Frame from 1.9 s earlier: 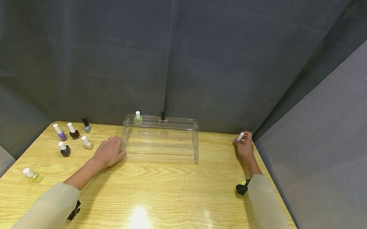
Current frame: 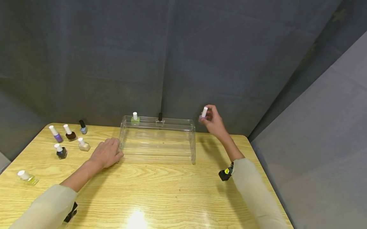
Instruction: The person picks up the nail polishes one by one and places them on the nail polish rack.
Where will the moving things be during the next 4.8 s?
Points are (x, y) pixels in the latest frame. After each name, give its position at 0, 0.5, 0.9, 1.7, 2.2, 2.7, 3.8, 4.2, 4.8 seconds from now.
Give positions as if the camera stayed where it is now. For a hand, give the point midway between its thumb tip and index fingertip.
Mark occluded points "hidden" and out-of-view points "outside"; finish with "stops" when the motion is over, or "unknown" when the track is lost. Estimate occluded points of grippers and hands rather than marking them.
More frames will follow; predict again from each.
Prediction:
pink nail polish with white cap: (204, 114) (193, 114) (189, 114) (187, 118) stops
right hand: (207, 114) (196, 113) (193, 114) (191, 117) (190, 118) (191, 118) (202, 130) (200, 148) (198, 152)

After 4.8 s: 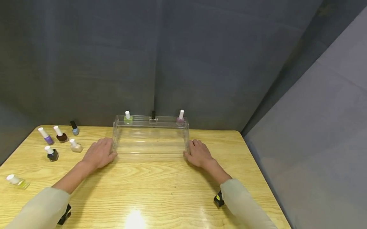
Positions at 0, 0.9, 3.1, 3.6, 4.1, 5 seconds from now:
yellow nail polish with white cap: (18, 182) (18, 182) hidden hidden hidden (88, 141)
left hand: (121, 149) (114, 145) unknown

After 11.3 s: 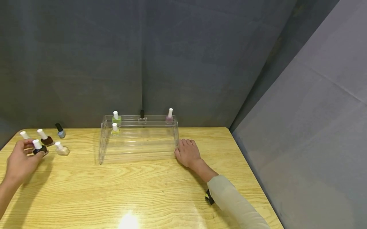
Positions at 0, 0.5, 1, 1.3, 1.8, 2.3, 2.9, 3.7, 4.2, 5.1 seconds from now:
black nail polish with white cap: (39, 148) (60, 138) (88, 130) (102, 127) (124, 126) (137, 125) (139, 125) (141, 127) stops
left hand: (48, 145) (68, 137) (95, 127) (110, 125) (131, 124) (143, 123) (146, 123) (148, 125) stops

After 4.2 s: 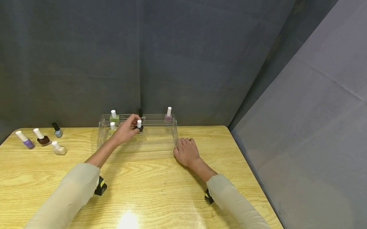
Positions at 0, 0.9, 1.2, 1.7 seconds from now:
left hand: (146, 125) (148, 125) (148, 124) (136, 124)

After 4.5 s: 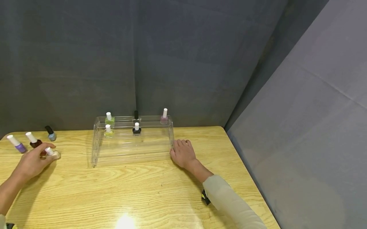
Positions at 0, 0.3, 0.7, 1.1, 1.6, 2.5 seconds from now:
beige nail polish with white cap: (53, 154) (50, 153) (58, 147) (71, 139) (90, 132) (127, 122)
left hand: (65, 151) (64, 148) (69, 143) (81, 135) (100, 130) (135, 122)

